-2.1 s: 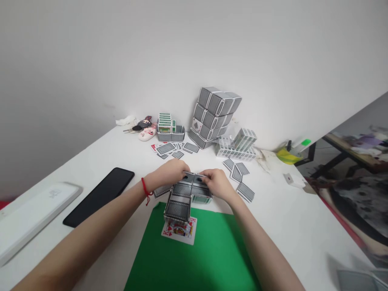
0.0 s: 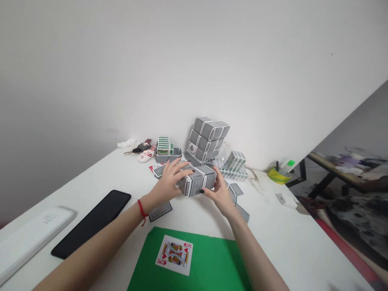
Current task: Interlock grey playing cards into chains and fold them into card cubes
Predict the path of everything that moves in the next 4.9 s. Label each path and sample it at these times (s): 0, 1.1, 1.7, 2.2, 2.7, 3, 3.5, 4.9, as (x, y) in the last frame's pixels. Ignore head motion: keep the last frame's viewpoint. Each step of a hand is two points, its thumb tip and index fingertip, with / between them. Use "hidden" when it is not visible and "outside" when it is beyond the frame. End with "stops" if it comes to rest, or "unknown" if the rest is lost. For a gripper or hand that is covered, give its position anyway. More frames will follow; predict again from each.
L-shaped grey playing-card box: (196, 179) (192, 188) (192, 186) (194, 188) (189, 192) (188, 194) (190, 189) (192, 184)
left hand: (185, 187)/(192, 174) (189, 207)/(191, 176) (189, 198)/(187, 177) (192, 198)/(198, 193) (183, 185)/(185, 170) (180, 180)/(185, 172) (171, 173)/(178, 170) (179, 199)/(176, 194)
right hand: (203, 188)/(214, 166) (207, 183)/(207, 173) (202, 186)/(205, 177) (204, 186)/(203, 181) (203, 188)/(199, 178) (203, 187)/(201, 177) (207, 191)/(202, 182) (199, 199)/(205, 197)

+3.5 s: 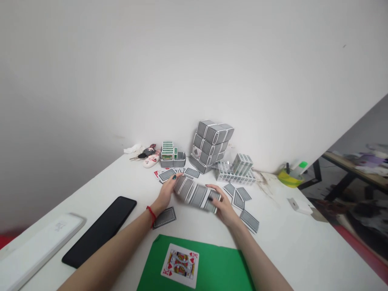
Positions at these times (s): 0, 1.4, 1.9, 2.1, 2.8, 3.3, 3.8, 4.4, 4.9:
L-shaped grey playing-card box: (195, 194) (197, 190) (197, 190) (195, 189) (198, 188) (199, 189) (194, 197) (196, 197) (196, 204)
left hand: (175, 178)/(182, 175) (184, 205)/(181, 200) (186, 201)/(184, 196) (187, 209)/(186, 195) (190, 208)/(186, 198) (191, 207)/(189, 197) (178, 194)/(178, 177) (179, 185)/(182, 178) (179, 187)/(185, 181)
right hand: (212, 197)/(207, 187) (204, 205)/(211, 203) (204, 203)/(208, 198) (205, 202)/(204, 187) (198, 200)/(195, 194) (196, 202)/(195, 194) (218, 192)/(212, 188) (213, 198)/(208, 193) (218, 190)/(216, 182)

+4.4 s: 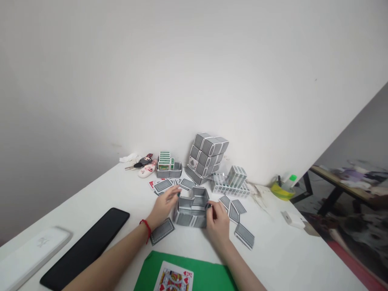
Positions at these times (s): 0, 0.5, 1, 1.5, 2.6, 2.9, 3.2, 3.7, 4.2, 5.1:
L-shaped grey playing-card box: (192, 209) (191, 217) (178, 226) (186, 219) (187, 221) (192, 205) stops
king of hearts card: (174, 279) (174, 279) (174, 279) (174, 279) (174, 279) (174, 279) (174, 279) (177, 277) (182, 265) (182, 265)
grey-backed playing card: (162, 231) (162, 231) (162, 231) (162, 231) (162, 231) (162, 231) (154, 236) (156, 235) (168, 184) (192, 153)
folded grey-backed playing card: (244, 235) (244, 235) (244, 235) (244, 235) (244, 235) (244, 235) (244, 235) (244, 235) (244, 232) (216, 188)
left hand: (176, 197)/(179, 189) (176, 199)/(182, 193) (189, 210)/(197, 202) unknown
right hand: (210, 211)/(205, 205) (214, 202)/(212, 194) (192, 217)/(192, 201) (208, 209)/(206, 200) (207, 204)/(201, 206) (218, 200)/(216, 191) (215, 207)/(214, 200) outside/(184, 272) (240, 235)/(244, 224) (214, 185)/(211, 185)

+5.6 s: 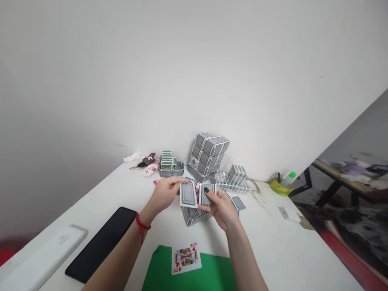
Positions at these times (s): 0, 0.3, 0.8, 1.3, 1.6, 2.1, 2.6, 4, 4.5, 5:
grey-backed playing card: (189, 194) (188, 193) (182, 199) (181, 203) (180, 201) (181, 200) (181, 199) (165, 193) (167, 197) (168, 199)
folded grey-backed playing card: (207, 195) (206, 194) (203, 195) (201, 196) (201, 198) (201, 196) (202, 195) (194, 205) (194, 204) (195, 199)
left hand: (181, 184)/(190, 183) (187, 188)/(185, 170) (186, 190)/(192, 187) (186, 192)/(192, 191) (185, 189)/(190, 190) (186, 189)/(190, 189) (184, 188)/(189, 189) (169, 183)/(172, 184) (171, 187)/(176, 187) (172, 189)/(177, 189)
right hand: (206, 191)/(204, 189) (204, 190)/(202, 189) (201, 192)/(199, 192) (198, 193)/(196, 193) (198, 194)/(195, 193) (208, 185)/(199, 189) (200, 198)/(199, 192) (198, 204)/(197, 207) (195, 206)/(198, 198) (195, 203)/(196, 198)

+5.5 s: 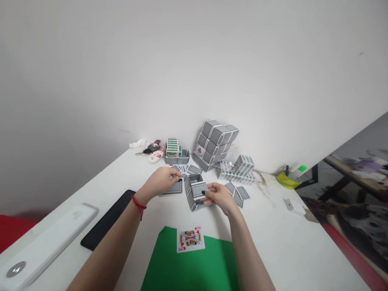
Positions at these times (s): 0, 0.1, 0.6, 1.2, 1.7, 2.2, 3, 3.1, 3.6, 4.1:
grey-backed playing card: (173, 187) (173, 187) (172, 188) (173, 189) (179, 190) (182, 191) (186, 193) (186, 193) (193, 198) (197, 198)
folded grey-backed playing card: (199, 190) (200, 190) (200, 192) (201, 191) (201, 189) (201, 188) (201, 190) (201, 190) (205, 192) (209, 187)
left hand: (177, 178)/(183, 179) (177, 178)/(183, 179) (178, 179)/(183, 180) (179, 180)/(183, 181) (182, 181)/(190, 182) (187, 182)/(191, 184) (188, 181)/(194, 179) (189, 181)/(195, 179) (197, 185)/(200, 188) (199, 184)/(200, 187)
right hand: (203, 194)/(204, 190) (203, 194)/(205, 190) (204, 194)/(204, 191) (206, 187)/(206, 180) (205, 184)/(203, 181) (206, 183)/(205, 180) (198, 184)/(199, 181) (198, 184)/(199, 181) (202, 183)/(205, 184) (208, 186)/(208, 182)

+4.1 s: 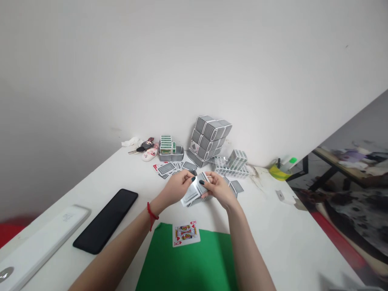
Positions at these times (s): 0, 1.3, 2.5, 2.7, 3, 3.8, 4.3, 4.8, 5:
grey-backed playing card: (190, 194) hidden (180, 160) (179, 160) (179, 160) (181, 161) (190, 167) (183, 168) (183, 168)
folded grey-backed playing card: (202, 183) hidden (191, 169) (192, 170) (192, 169) (193, 170) (198, 174) (189, 176) (191, 176)
grey-backed playing card: (237, 186) (238, 185) (206, 177) (206, 178) (205, 179) (204, 180) (205, 180) (197, 184) (197, 183)
right hand: (201, 181)/(202, 178) (235, 190)/(242, 186) (211, 176)/(212, 184) (211, 176)/(212, 185) (211, 176)/(211, 185) (208, 178)/(210, 186) (209, 178)/(210, 185) (200, 181)/(202, 188) (199, 181)/(201, 187)

